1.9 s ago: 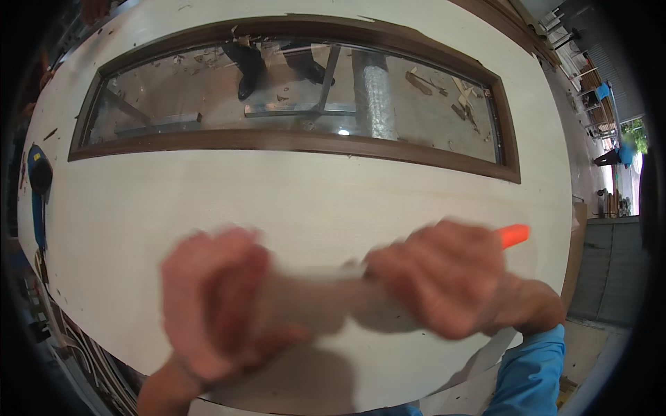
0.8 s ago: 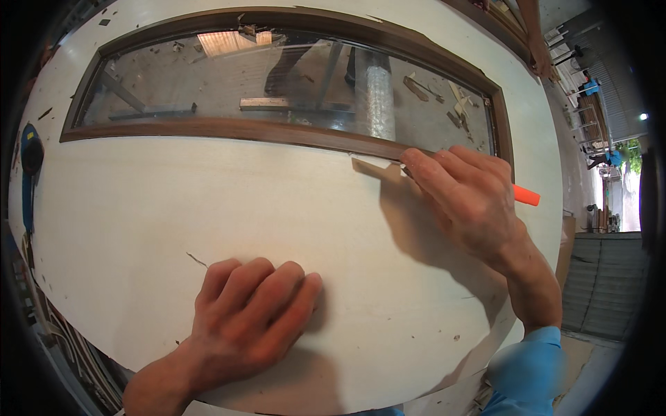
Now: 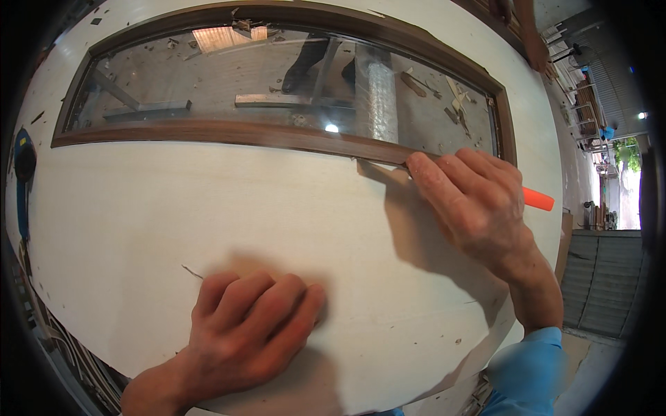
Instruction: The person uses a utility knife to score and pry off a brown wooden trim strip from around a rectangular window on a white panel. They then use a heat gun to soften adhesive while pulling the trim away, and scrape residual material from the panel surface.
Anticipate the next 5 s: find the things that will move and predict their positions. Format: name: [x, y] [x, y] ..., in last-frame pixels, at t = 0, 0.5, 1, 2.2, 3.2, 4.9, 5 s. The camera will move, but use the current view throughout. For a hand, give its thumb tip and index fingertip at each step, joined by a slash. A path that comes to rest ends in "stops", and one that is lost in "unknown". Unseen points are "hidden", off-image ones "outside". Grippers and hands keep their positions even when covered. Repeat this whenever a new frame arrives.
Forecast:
orange utility knife: [461, 180] [471, 181] [484, 185] [506, 196] [525, 206] [552, 267] [549, 267]
left hand: [290, 318]/[310, 296] [289, 318]/[309, 296] [289, 320]/[306, 298] [274, 320]/[300, 296] [277, 321]/[293, 295] [309, 298]/[293, 240] [365, 319]/[374, 261]
right hand: [429, 183]/[421, 158] [435, 183]/[430, 164] [451, 186]/[444, 165] [479, 196]/[474, 176] [503, 207]/[502, 189] [545, 268]/[551, 252] [539, 268]/[545, 252]

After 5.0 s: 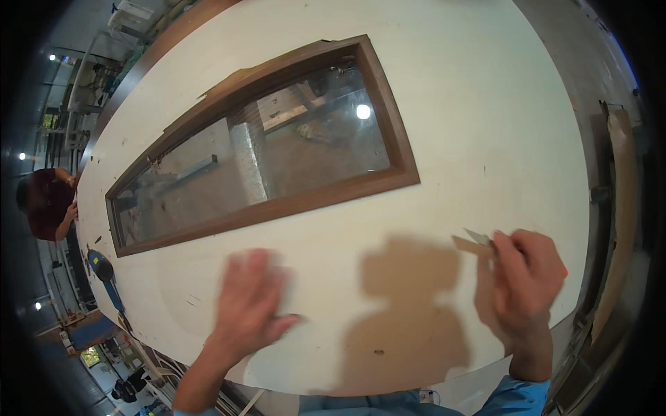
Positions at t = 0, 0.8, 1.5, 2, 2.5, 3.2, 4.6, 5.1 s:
orange utility knife: [518, 253] [408, 265] [397, 275] [367, 281] [402, 279] [293, 282] [351, 280] [241, 295]
left hand: [277, 312]/[265, 274] [173, 243]/[170, 216] [174, 254]/[167, 219] [175, 255]/[169, 222] [176, 256]/[171, 222] [177, 255]/[172, 223] [181, 252]/[175, 223] [176, 247]/[175, 224]
right hand: [506, 251]/[503, 231] [376, 213]/[376, 223] [384, 208]/[385, 200] [356, 222]/[349, 214] [386, 210]/[390, 211] [262, 242]/[256, 238] [344, 215]/[340, 218] [222, 250]/[214, 251]

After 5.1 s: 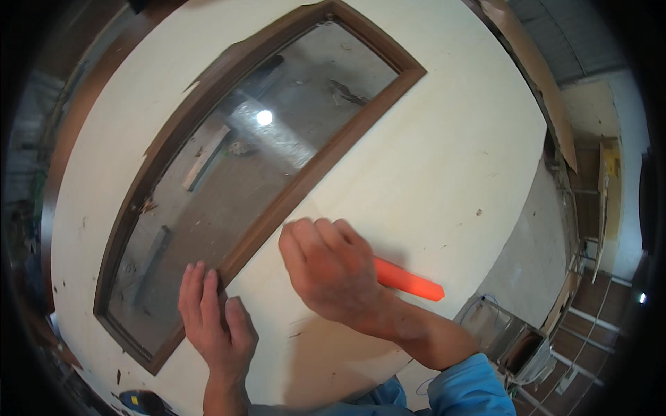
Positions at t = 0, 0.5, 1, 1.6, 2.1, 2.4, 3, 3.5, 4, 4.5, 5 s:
orange utility knife: [364, 265] [414, 223] [321, 314] [355, 285] [266, 357] [252, 370] [228, 380] [252, 356] [263, 335] [271, 349] [265, 359]
left hand: [227, 303]/[210, 275] [204, 342]/[185, 325] [209, 400]/[194, 391] [212, 401]/[194, 391] [217, 400]/[197, 390] stops
right hand: [304, 244]/[300, 249] [359, 165]/[360, 169] [269, 277]/[264, 286] [306, 223]/[310, 229] [237, 319]/[226, 319] [215, 331]/[210, 333] [202, 351]/[192, 348] [214, 315]/[219, 316] [240, 304]/[242, 305] [234, 300]/[231, 303] [236, 310]/[225, 311]

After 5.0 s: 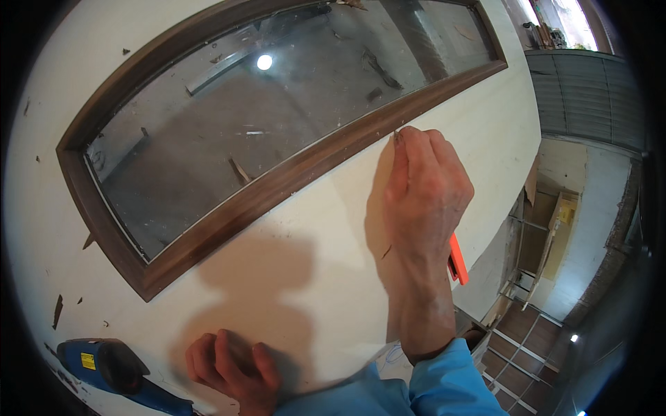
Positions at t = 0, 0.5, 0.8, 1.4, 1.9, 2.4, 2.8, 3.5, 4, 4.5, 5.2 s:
orange utility knife: [439, 210] [435, 209] [421, 219] [428, 212] [335, 285] [266, 336] [394, 336] [473, 323] [490, 288] [529, 247] [531, 183]
left hand: [254, 346]/[217, 331] [268, 346]/[228, 330] [274, 348]/[234, 331] [271, 347]/[235, 331] [263, 367]/[221, 351] [231, 408]/[201, 388] [217, 324]/[157, 316] [250, 249]/[178, 255] [302, 234]/[246, 234] [537, 144]/[535, 118] [506, 92]/[500, 75]
right hand: [399, 153]/[396, 146] [410, 142]/[408, 140] [387, 160]/[383, 156] [401, 149]/[400, 151] [289, 245]/[281, 229] [193, 310]/[187, 303] [397, 303]/[395, 299] [506, 272]/[498, 284] [495, 252]/[494, 257] [536, 223]/[535, 223] [541, 170]/[537, 173]

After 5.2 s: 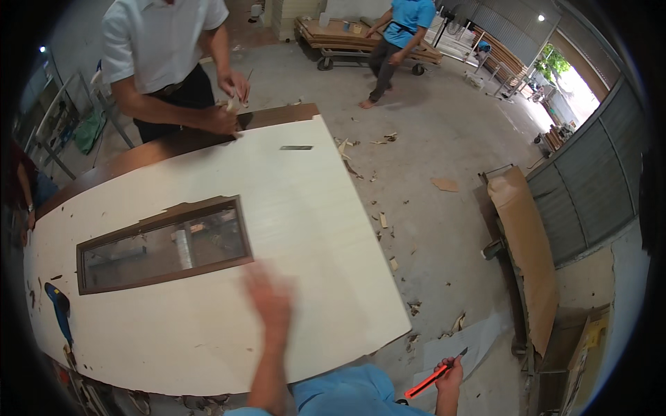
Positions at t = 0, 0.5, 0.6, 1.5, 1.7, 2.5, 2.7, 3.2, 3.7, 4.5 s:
orange utility knife: [437, 374] [460, 328] [459, 329] [356, 195] [306, 178] [303, 183] [283, 184] [258, 180] [249, 176] [260, 188]
left hand: [286, 285]/[263, 269] [366, 278]/[350, 260] [354, 276]/[337, 259] [331, 253]/[319, 251] [300, 221]/[291, 220] [297, 230]/[289, 232] [286, 232]/[277, 233] [265, 232]/[255, 232] stops
right hand: [462, 355]/[450, 361] [472, 303]/[468, 308] [464, 306]/[460, 310] [356, 199]/[345, 198] [311, 178]/[294, 181] [307, 182]/[289, 189] [293, 182]/[272, 184] [266, 176]/[251, 174] [255, 173]/[241, 177] [260, 190]/[250, 190]

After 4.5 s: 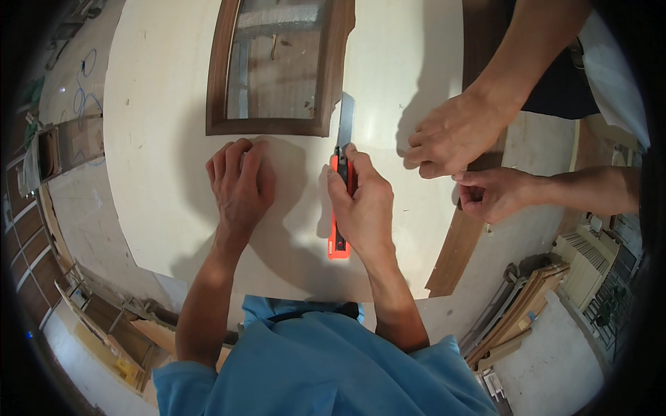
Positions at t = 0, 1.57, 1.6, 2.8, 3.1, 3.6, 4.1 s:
orange utility knife: [341, 175] [368, 83] [366, 82] [389, 101] [389, 198] [395, 167] [397, 157]
left hand: [261, 161]/[263, 141] [201, 109]/[185, 94] [201, 107]/[185, 93] [201, 101]/[186, 88] [203, 113]/[191, 100] [292, 184]/[297, 176] [294, 184]/[299, 178]
right hand: [333, 175]/[348, 154] [362, 89]/[375, 72] [362, 88]/[375, 71] [384, 99]/[387, 91] [381, 202]/[386, 171] [394, 175]/[365, 144] [393, 167]/[362, 137]

